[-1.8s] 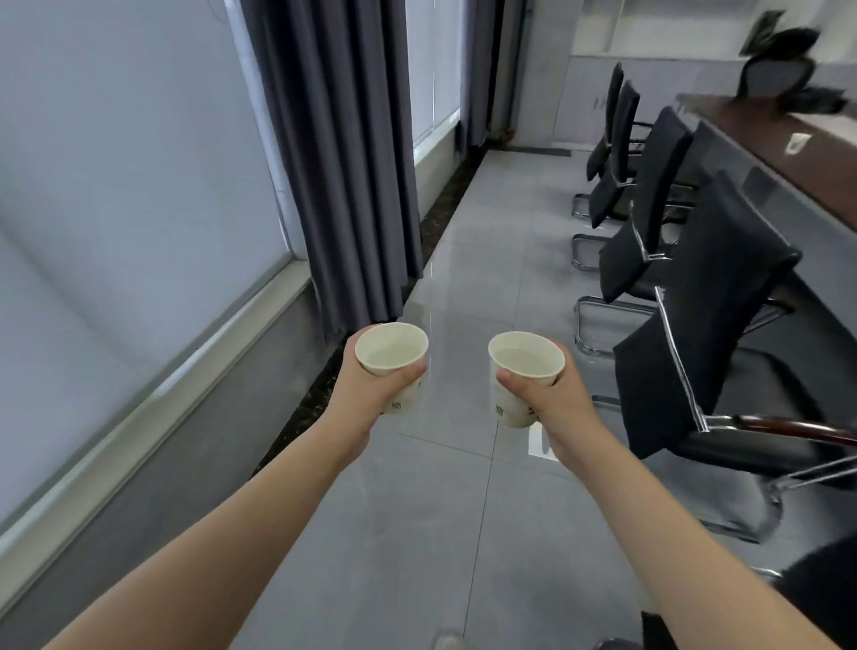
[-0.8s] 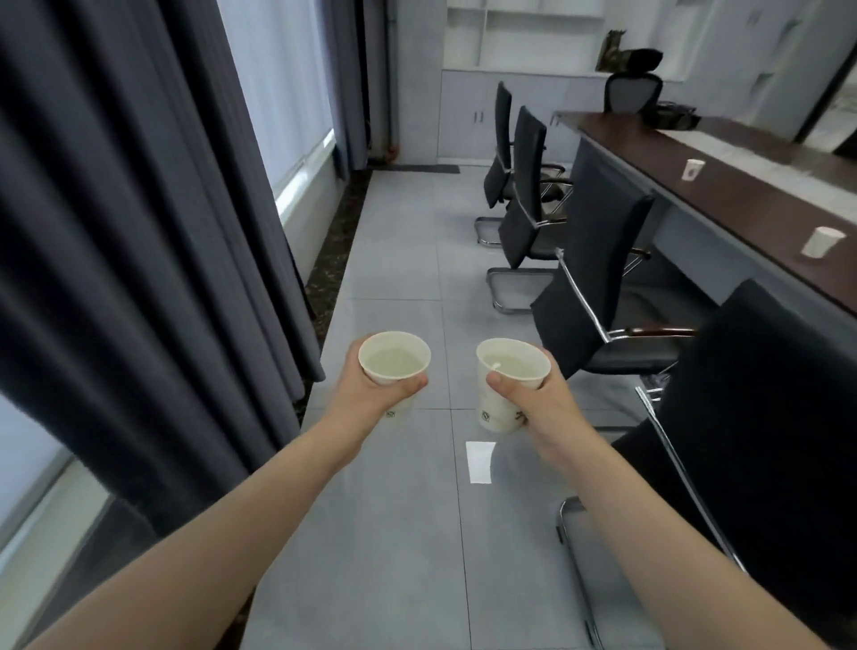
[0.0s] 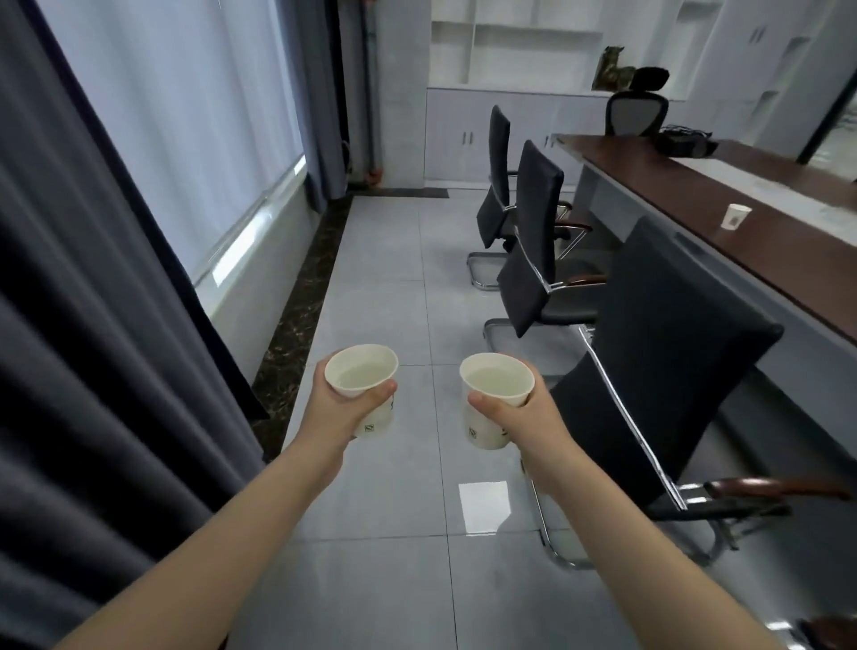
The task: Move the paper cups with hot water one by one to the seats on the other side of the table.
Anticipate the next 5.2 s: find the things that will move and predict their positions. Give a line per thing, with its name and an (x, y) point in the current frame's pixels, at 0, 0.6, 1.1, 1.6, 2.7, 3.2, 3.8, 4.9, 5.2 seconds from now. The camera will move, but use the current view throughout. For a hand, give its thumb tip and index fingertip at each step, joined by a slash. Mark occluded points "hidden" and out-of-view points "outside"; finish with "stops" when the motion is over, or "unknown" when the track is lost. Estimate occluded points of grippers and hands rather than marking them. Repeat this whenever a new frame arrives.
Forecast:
white paper cup: (364, 386) (371, 236) (367, 189) (365, 148) (399, 110) (406, 104) (431, 96) (518, 94) (543, 100)
white paper cup: (495, 398) (445, 241) (424, 202) (410, 154) (425, 119) (433, 110) (449, 103) (523, 102) (546, 108)
left hand: (391, 379)/(351, 348) (388, 228)/(372, 221) (379, 186)/(366, 178) (374, 143)/(365, 143) (406, 110)/(399, 105) (412, 103)/(407, 99) (436, 96)/(433, 92) (518, 91)/(524, 93) (541, 98)/(550, 100)
right hand: (462, 399)/(489, 359) (426, 236)/(449, 226) (411, 197)/(429, 193) (400, 149)/(413, 150) (418, 115)/(428, 116) (426, 104)/(437, 109) (445, 101)/(453, 101) (520, 98)/(530, 100) (544, 104)/(553, 107)

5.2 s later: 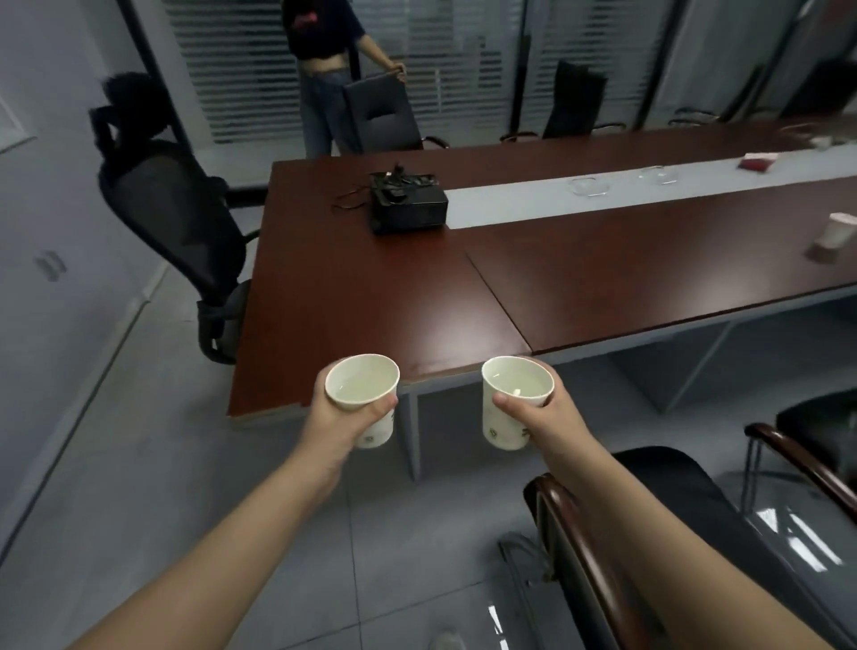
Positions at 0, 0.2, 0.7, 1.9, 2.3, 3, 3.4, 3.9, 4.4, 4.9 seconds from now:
white paper cup: (364, 398) (421, 310) (500, 208) (537, 209) (539, 223) (536, 215) (519, 216) (453, 213) (312, 229) (209, 226)
white paper cup: (516, 399) (534, 343) (568, 280) (582, 284) stops
left hand: (394, 405)/(359, 363) (443, 337)/(413, 309) (513, 246)/(494, 232) (546, 248)/(531, 240) (547, 258)/(530, 251) (542, 250)/(524, 242) (529, 253)/(508, 245) (474, 259)/(456, 241) (363, 276)/(346, 251) (261, 242)/(270, 244)
right hand: (492, 401)/(507, 364) (517, 336)/(529, 312) (548, 262)/(575, 252) (564, 281)/(588, 269) (562, 286)/(586, 273) (564, 282)/(591, 285) (565, 298)/(601, 301) (490, 244)/(495, 254) (359, 245)/(344, 255) (282, 250)/(266, 256)

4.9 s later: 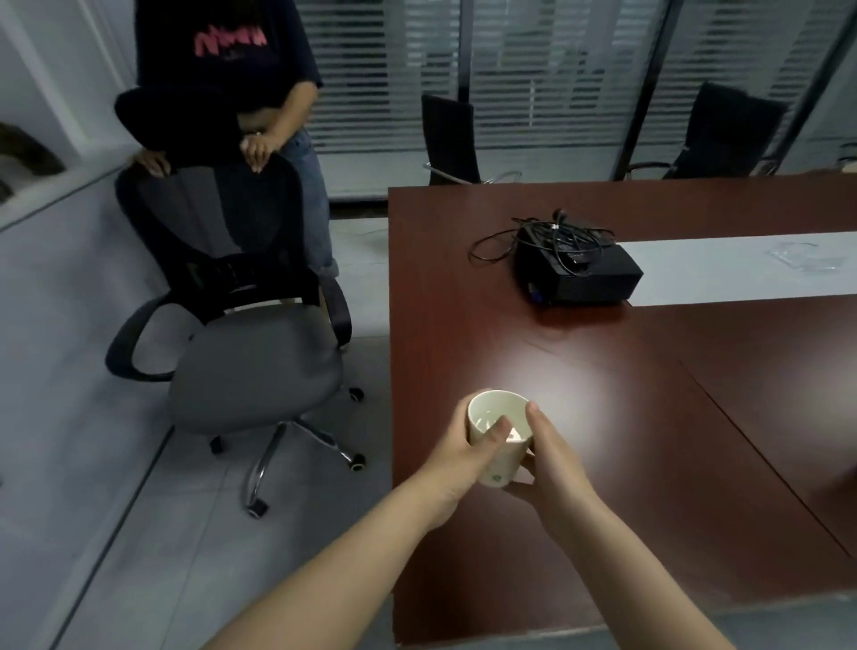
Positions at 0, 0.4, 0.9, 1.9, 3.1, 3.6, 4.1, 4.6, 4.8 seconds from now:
white paper cup: (499, 436) (441, 333) (440, 263) (440, 250) (422, 277) hidden hidden hidden hidden
left hand: (526, 416)/(507, 393) (462, 341)/(469, 334) (451, 276)/(459, 273) (441, 264)/(447, 265) (529, 427)/(538, 419) outside unknown
right hand: (525, 404)/(498, 410) (487, 342)/(469, 344) (476, 282)/(462, 285) (463, 269)/(463, 275) (581, 490)/(632, 506) unknown

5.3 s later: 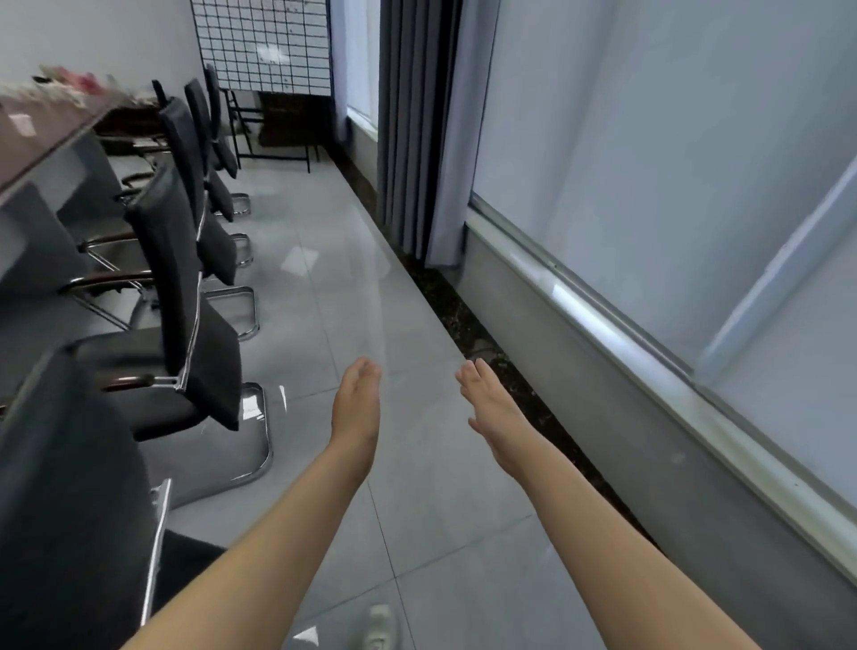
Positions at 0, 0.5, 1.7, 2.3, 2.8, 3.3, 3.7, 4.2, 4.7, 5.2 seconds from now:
left hand: (374, 367)/(364, 355) (350, 225)/(344, 224) (326, 129)/(320, 131) (325, 110)/(322, 113) (315, 100)/(313, 104) (305, 89)/(303, 93) (304, 81)/(300, 84) (292, 77)/(288, 79) (278, 70)/(275, 72) (262, 67)/(259, 70)
right hand: (462, 361)/(475, 357) (405, 224)/(416, 232) (358, 129)/(361, 138) (354, 110)/(356, 120) (339, 102)/(340, 109) (325, 90)/(327, 97) (323, 81)/(323, 88) (307, 77)/(307, 83) (292, 70)/(293, 76) (273, 65)/(272, 70)

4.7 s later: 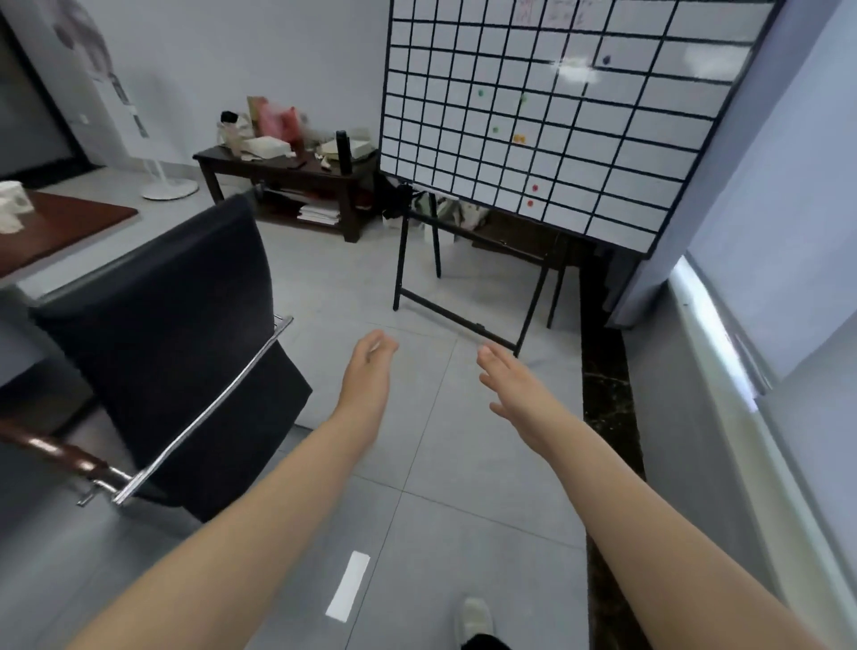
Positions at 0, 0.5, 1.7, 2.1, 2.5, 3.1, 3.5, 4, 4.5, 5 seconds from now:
left hand: (389, 338)/(384, 329) (397, 232)/(390, 234) (272, 139)/(266, 146) (202, 143)/(194, 149) (131, 134)/(123, 142) (42, 155)/(33, 165) (10, 180)/(3, 196) (1, 205)/outside outside outside
right hand: (480, 343)/(484, 339) (451, 220)/(448, 228) (299, 130)/(297, 139) (223, 131)/(221, 140) (150, 122)/(147, 130) (50, 142)/(43, 153) (24, 171)/(0, 171) (25, 193)/outside (23, 201)/outside (24, 196)/outside

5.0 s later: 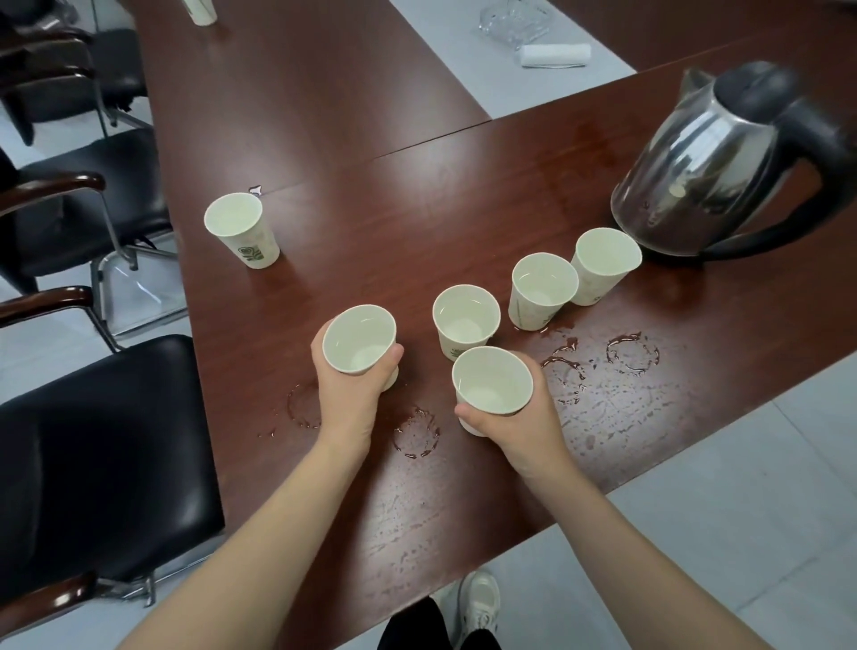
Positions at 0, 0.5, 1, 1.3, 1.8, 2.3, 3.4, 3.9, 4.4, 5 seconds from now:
white paper cup: (363, 347) (374, 327) (538, 336) (774, 390) outside outside outside outside outside outside
white paper cup: (490, 389) (529, 358) (683, 395) outside outside outside outside outside outside outside
left hand: (402, 351)/(347, 320) (416, 340)/(362, 292) (586, 359)/(545, 289) outside/(792, 336) outside outside outside outside outside outside
right hand: (450, 415)/(495, 360) (477, 381)/(530, 316) (622, 398)/(713, 352) (842, 485)/outside outside outside outside outside outside outside

